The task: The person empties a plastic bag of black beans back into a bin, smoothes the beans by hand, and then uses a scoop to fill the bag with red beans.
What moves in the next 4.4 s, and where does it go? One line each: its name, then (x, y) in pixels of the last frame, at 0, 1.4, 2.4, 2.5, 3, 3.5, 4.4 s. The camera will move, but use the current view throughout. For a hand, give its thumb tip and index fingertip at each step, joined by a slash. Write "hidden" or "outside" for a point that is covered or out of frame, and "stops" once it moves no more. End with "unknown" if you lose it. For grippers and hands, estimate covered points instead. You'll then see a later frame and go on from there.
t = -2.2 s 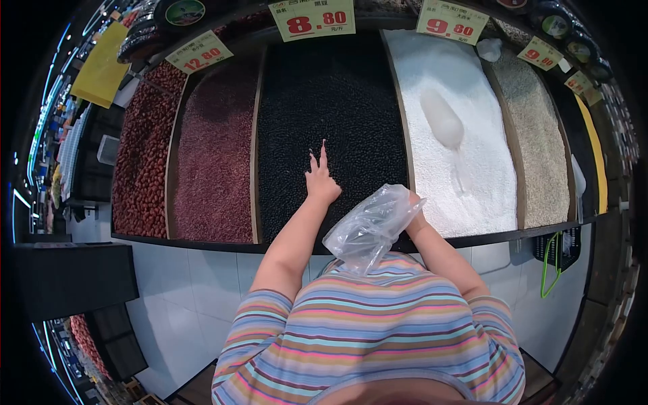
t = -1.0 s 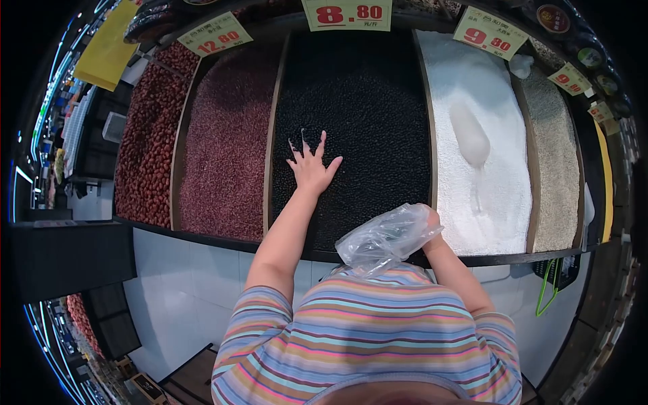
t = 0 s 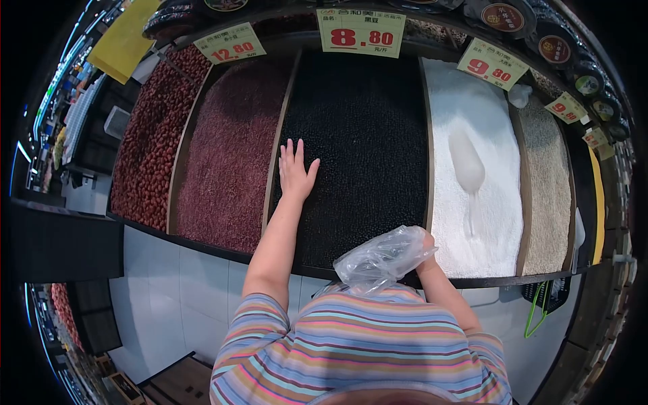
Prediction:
left hand: (317, 162)/(299, 141) (327, 153)/(322, 138) (358, 116)/(333, 102) (361, 129)/(337, 117) (332, 161)/(329, 160) (269, 121)/(271, 115) (262, 120)/(262, 120)

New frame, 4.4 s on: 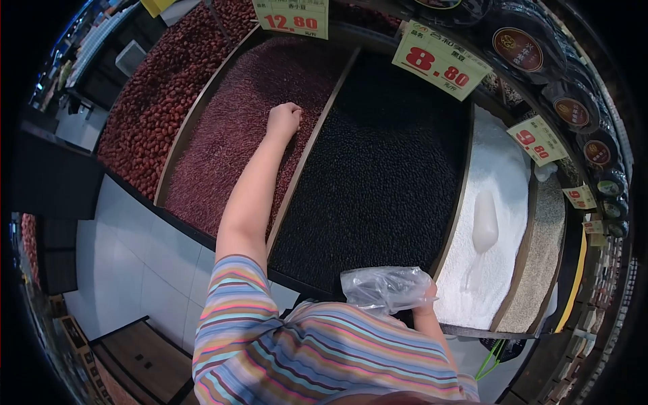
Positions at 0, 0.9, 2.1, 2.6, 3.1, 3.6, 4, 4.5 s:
clear plastic bag: (387, 289) (406, 294) (446, 262) (442, 263) (441, 262) (439, 261) stops
left hand: (301, 112)/(301, 112) (295, 141)/(294, 135) (319, 125)/(320, 121) (306, 108)/(309, 111) (293, 110)/(301, 113) (328, 120)/(333, 123) (310, 118)/(315, 116) (312, 121)/(317, 120)
right hand: (408, 282)/(409, 281) (435, 279)/(434, 270) (453, 278)/(455, 269) stops

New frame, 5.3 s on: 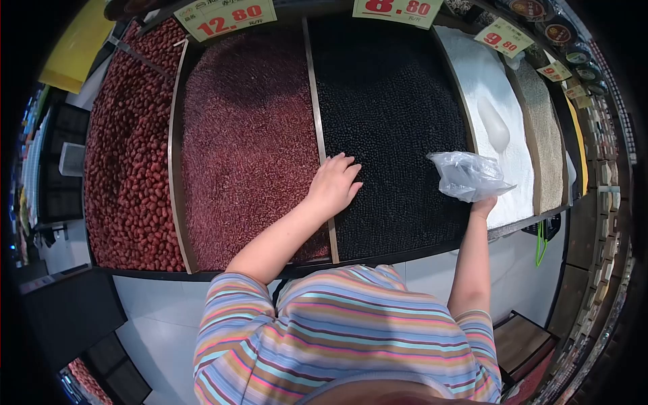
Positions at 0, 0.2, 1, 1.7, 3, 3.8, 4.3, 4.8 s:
clear plastic bag: (469, 176) (468, 173) (522, 201) hidden hidden hidden (451, 285) (411, 270)
left hand: (358, 184)/(358, 165) (355, 230)/(356, 215) (334, 327)/(336, 320) (383, 343)/(380, 338) (385, 373)/(381, 368) (398, 330)/(394, 319) (442, 297)/(442, 281) (392, 271)/(396, 264)
right hand: (483, 182)/(481, 178) (481, 183)/(479, 180) (515, 212)/(508, 199) unknown

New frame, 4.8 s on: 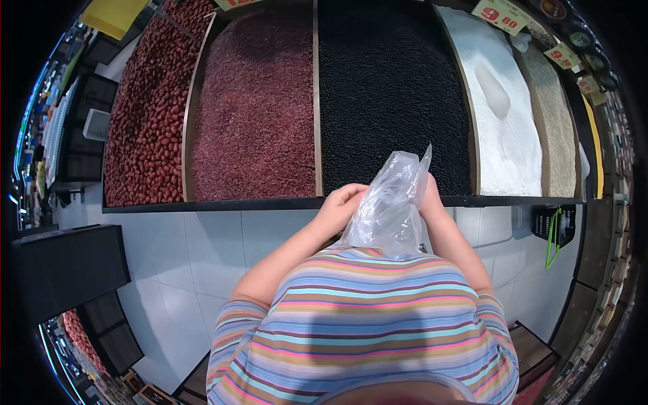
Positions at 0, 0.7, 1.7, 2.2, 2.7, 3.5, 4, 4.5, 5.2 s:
clear plastic bag: (393, 206) (381, 180) (326, 152) (364, 159) (434, 174) (452, 196) (460, 224) (474, 229) (460, 221)
left hand: (368, 195)/(375, 192) (349, 181)/(354, 171) (276, 143)/(292, 142) (308, 140)/(319, 135) (405, 204)/(414, 181) (424, 171)/(437, 173) (446, 195)/(451, 193) (448, 240)/(460, 196) (438, 202)/(443, 198)
right hand: (402, 179)/(399, 177) (406, 179)/(405, 169) (384, 154)/(378, 147) (421, 168)/(405, 161) (405, 231)/(398, 211) (454, 245)/(473, 219) (479, 243)/(480, 231) (496, 251)/(492, 236) (470, 260)/(470, 255)

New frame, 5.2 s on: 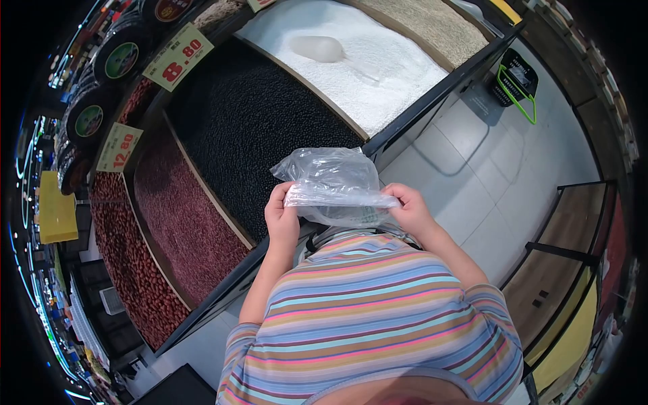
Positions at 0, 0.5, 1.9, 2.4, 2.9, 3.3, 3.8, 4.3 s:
clear plastic bag: (334, 186) (359, 197) (218, 226) (229, 219) (238, 227) (217, 263) (186, 287) (174, 289)
translucent plastic scoop: (325, 51) (325, 51) (324, 51) (342, 32) (350, 31) (306, 43) (217, 172) (192, 255)
left hand: (295, 193)/(298, 186) (331, 205)/(335, 197) (203, 253)/(210, 239) (212, 248)/(219, 234) (221, 259)/(227, 245) (217, 295)/(216, 276) (193, 318)/(190, 302) (174, 315)/(176, 302)
right hand: (386, 205)/(380, 201) (398, 203)/(396, 201) (363, 69)/(360, 60) (354, 63)/(359, 63) (360, 61)/(359, 65) (330, 77)/(325, 76) (249, 194)/(247, 191) (199, 268)/(208, 270)

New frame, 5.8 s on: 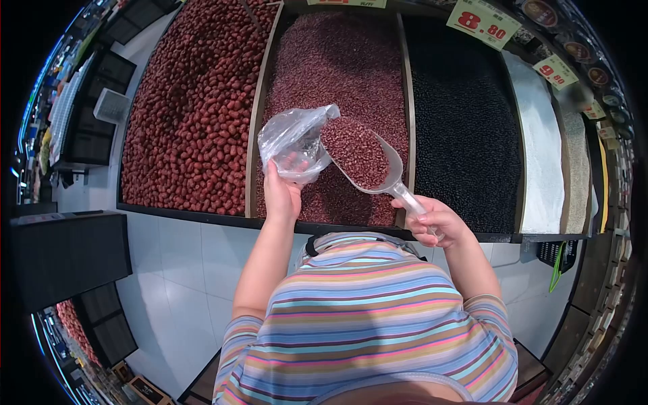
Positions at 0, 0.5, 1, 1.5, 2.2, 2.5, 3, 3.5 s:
clear plastic bag: (295, 143) (337, 162) (313, 151) stops
translucent plastic scoop: (367, 162) (354, 173) (335, 150) (391, 134) (372, 109) (350, 83) (353, 90) (380, 118)
left hand: (267, 163)/(283, 150) (315, 179)/(328, 175) (278, 177)/(288, 162) (271, 175)/(281, 160) (281, 185)/(281, 174) (284, 187)/(284, 176) (291, 192)/(286, 177) (306, 198)/(292, 179)
right hand: (419, 216)/(397, 204) (372, 211)/(361, 189) (377, 221)/(365, 177) (469, 209)/(436, 181) (390, 144)/(382, 135) (359, 105)/(354, 102) (377, 113)/(373, 111) (439, 174)/(412, 152)

